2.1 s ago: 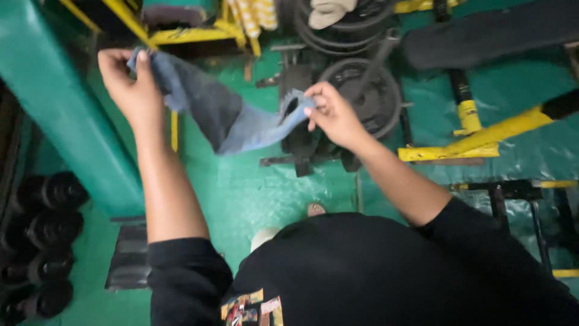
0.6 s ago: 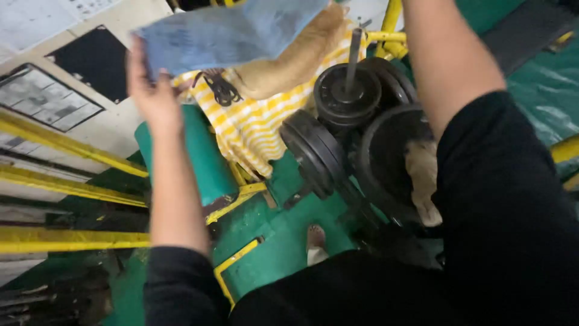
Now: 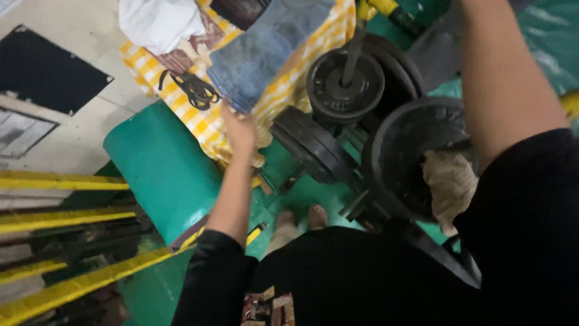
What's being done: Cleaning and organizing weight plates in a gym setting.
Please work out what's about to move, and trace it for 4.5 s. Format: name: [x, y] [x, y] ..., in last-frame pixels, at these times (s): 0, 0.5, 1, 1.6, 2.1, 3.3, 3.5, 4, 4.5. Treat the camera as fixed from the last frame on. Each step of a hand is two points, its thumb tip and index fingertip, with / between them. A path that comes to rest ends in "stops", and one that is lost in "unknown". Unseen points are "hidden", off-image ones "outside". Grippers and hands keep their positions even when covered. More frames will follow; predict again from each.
blue-grey sock-like cloth: [267, 47] [294, 57] stops
beige cleaning rag: [450, 188] [450, 188] [467, 230] [462, 232] [504, 235] [462, 227] [464, 239] [421, 194] [421, 194]
left hand: [249, 114]/[228, 99] [388, 144]/[402, 132] [429, 197]/[450, 191] [436, 212]/[460, 201] [441, 218]/[472, 200] [428, 213]/[444, 205] [402, 188]/[414, 184] [356, 148]/[364, 142] [229, 132]/[230, 120]

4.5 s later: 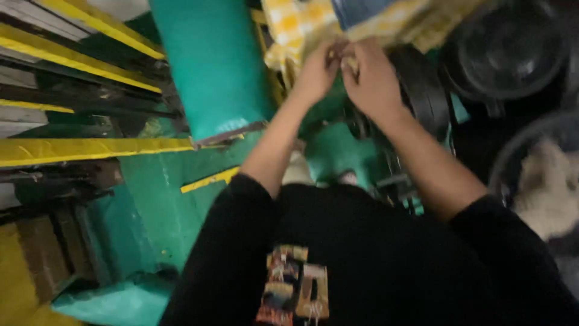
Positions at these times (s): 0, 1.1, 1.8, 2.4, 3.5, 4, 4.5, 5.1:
large white cloth: hidden outside [368, 14] outside outside outside outside outside
left hand: [339, 60]/[345, 46] [267, 36]/[243, 8] outside outside unknown
right hand: [344, 66]/[346, 55] outside outside outside outside outside outside outside

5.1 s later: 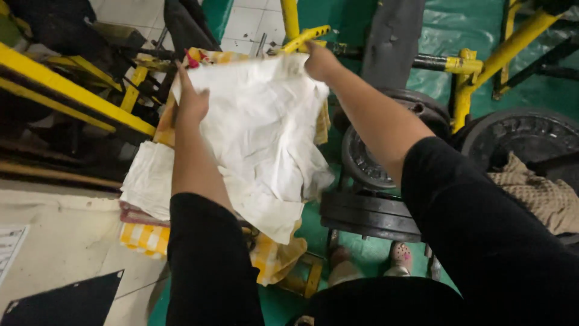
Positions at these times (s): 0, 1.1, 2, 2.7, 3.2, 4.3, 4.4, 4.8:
beige cleaning rag: [538, 193] [487, 164] [533, 138] [526, 146] [497, 148] outside outside outside
large white cloth: [261, 140] [287, 122] stops
left hand: [204, 92]/[176, 63] [444, 128]/[443, 110] [525, 185]/[517, 150] [526, 182]/[519, 145] [551, 176]/[536, 133] outside outside outside
right hand: [310, 63]/[309, 41] [517, 203]/[531, 184] outside [566, 177]/[562, 158] [526, 182]/[528, 162] outside outside outside

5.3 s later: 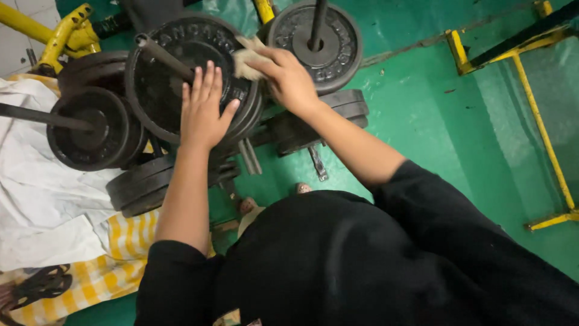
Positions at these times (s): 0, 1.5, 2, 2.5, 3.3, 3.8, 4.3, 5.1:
beige cleaning rag: [250, 59] [288, 76] [326, 77] [320, 38] [354, 128] [486, 197] outside outside
left hand: [241, 106]/[221, 69] [300, 115]/[295, 72] [320, 106]/[305, 68] [324, 124]/[323, 90] [349, 124]/[338, 93] [464, 172]/[464, 143] outside outside
right hand: [268, 75]/[251, 57] [293, 93]/[295, 72] [333, 90]/[332, 69] [329, 45]/[320, 30] [357, 128]/[357, 110] [492, 189]/[488, 180] outside outside

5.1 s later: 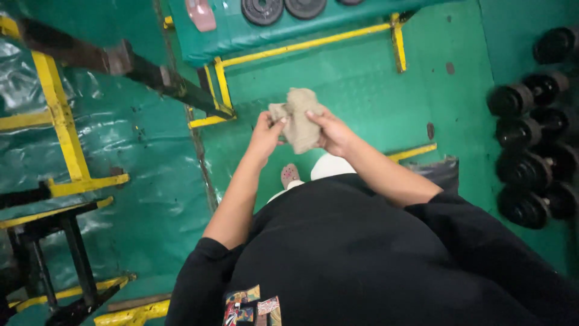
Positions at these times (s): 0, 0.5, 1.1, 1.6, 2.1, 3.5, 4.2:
beige cleaning rag: [299, 120] [351, 76] [307, 1] outside [313, 13] [302, 23] [295, 20]
small black 2.5 kg weight plate: [262, 8] [262, 8] [262, 8] [262, 8] [262, 8] [297, 72] [290, 57]
left hand: [283, 120]/[278, 113] [282, 106]/[274, 102] [305, 68]/[271, 29] [312, 62]/[279, 28] [310, 68]/[277, 35] [300, 76]/[265, 47] [300, 86]/[268, 52]
right hand: [309, 110]/[302, 104] [354, 72]/[354, 69] [308, 29]/[313, 7] [305, 31]/[296, 14] [318, 39]/[308, 27] [295, 33]/[303, 21] [299, 40]/[302, 28]

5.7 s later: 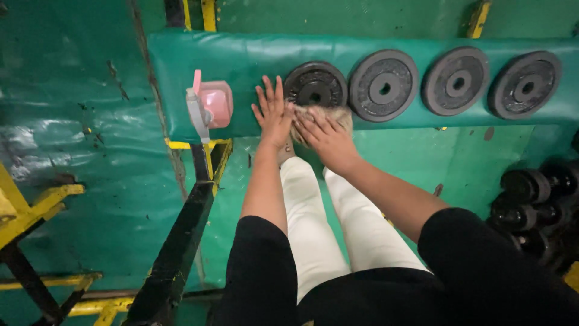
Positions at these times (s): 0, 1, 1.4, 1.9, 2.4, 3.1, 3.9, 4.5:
beige cleaning rag: [324, 122] [364, 105] [364, 105] [364, 105] [364, 105] [364, 105] hidden hidden
small black 2.5 kg weight plate: [316, 92] [290, 114] [291, 130] [297, 142] [297, 219] outside outside outside
left hand: [296, 106]/[277, 79] [303, 136]/[271, 88] [312, 144]/[264, 130] [291, 145]/[281, 148] [279, 220]/[261, 214] outside outside outside
right hand: [315, 142]/[299, 121] [308, 124]/[314, 82] [300, 138]/[296, 90] [299, 149]/[307, 108] [307, 229]/[315, 187] outside outside outside

